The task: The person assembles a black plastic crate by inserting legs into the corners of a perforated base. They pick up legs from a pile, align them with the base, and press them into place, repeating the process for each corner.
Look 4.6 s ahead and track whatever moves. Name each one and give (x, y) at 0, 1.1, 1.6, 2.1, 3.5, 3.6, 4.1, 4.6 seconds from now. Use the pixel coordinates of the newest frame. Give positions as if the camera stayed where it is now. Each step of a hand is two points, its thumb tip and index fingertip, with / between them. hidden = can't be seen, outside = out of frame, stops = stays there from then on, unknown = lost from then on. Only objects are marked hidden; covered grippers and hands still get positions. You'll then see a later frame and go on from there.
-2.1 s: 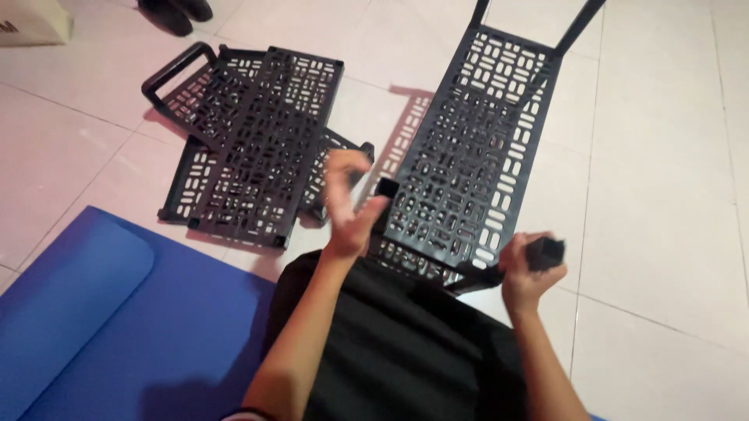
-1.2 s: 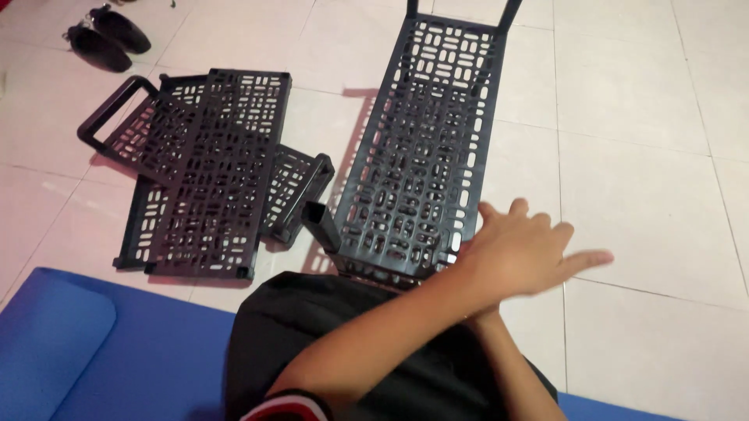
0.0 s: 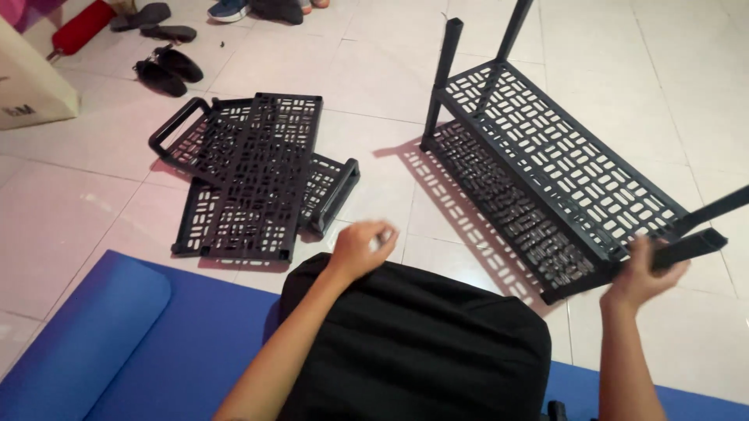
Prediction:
black plastic rack with legs: (548, 187) (500, 223) (491, 218) stops
black perforated shelf panel: (267, 173) (267, 173) (267, 173) (261, 162) (461, 36) (499, 80) (566, 101) (553, 127)
left hand: (391, 235)/(389, 232) (297, 211)/(300, 214) (283, 259)/(280, 261) (264, 237)/(272, 238) (257, 84)/(275, 79) (301, 95)/(307, 81) (368, 50)/(377, 69) (375, 72)/(382, 86)
right hand: (654, 246)/(662, 246) (671, 268)/(673, 287) (625, 263)/(629, 273) (503, 276)/(507, 276) (740, 116)/(748, 91) outside/(730, 114) outside/(748, 209) outside/(737, 223)

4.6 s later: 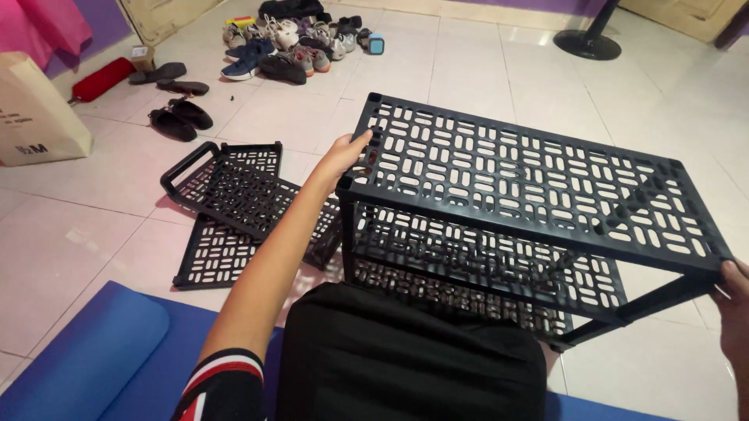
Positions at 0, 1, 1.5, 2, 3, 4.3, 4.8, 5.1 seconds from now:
black plastic rack with legs: (480, 267) (476, 262) (484, 264) (477, 261) (480, 260) (486, 258) (554, 278) (552, 275)
black perforated shelf panel: (529, 181) (531, 182) (534, 180) (528, 181) (528, 176) (533, 175) (591, 200) (592, 199)
left hand: (369, 133)/(374, 145) (341, 194)/(348, 183) (343, 195)/(353, 190) (337, 193)/(345, 182) (327, 182)/(344, 192) (337, 187)/(350, 185) (381, 184)/(377, 167) (400, 160)/(423, 136)
right hand: (725, 267)/(710, 270) (738, 264)/(706, 255) (743, 261)/(708, 252) (742, 263)/(708, 248) (741, 266)/(713, 250) outside/(740, 251) (500, 259)/(508, 238) (439, 277)/(463, 237)

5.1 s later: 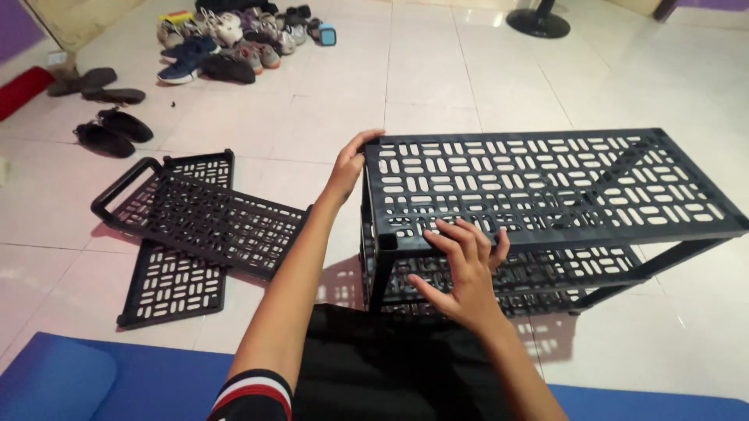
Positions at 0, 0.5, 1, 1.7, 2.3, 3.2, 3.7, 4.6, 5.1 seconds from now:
black plastic rack with legs: (515, 263) (469, 215) (507, 220) (503, 213) (501, 219) (494, 257) (473, 253) (483, 266) (466, 257)
black perforated shelf panel: (544, 187) (505, 133) (533, 150) (526, 147) (521, 151) (529, 182) (510, 177) (525, 189) (496, 181)
left hand: (362, 162)/(383, 136) (400, 196)/(409, 171) (452, 234)/(447, 212) (442, 241)/(443, 223) (472, 165)/(480, 143) (447, 186)/(462, 152) (448, 229)/(458, 187) (353, 197)/(353, 169) (296, 156)/(296, 137)
right hand: (410, 277)/(429, 235) (551, 178)/(534, 193) (435, 229)/(447, 191) (437, 219)/(446, 187) (433, 218)/(457, 182) (638, 324)/(609, 281) (674, 259)/(662, 216) (366, 218)/(373, 178) (316, 194)/(330, 183)

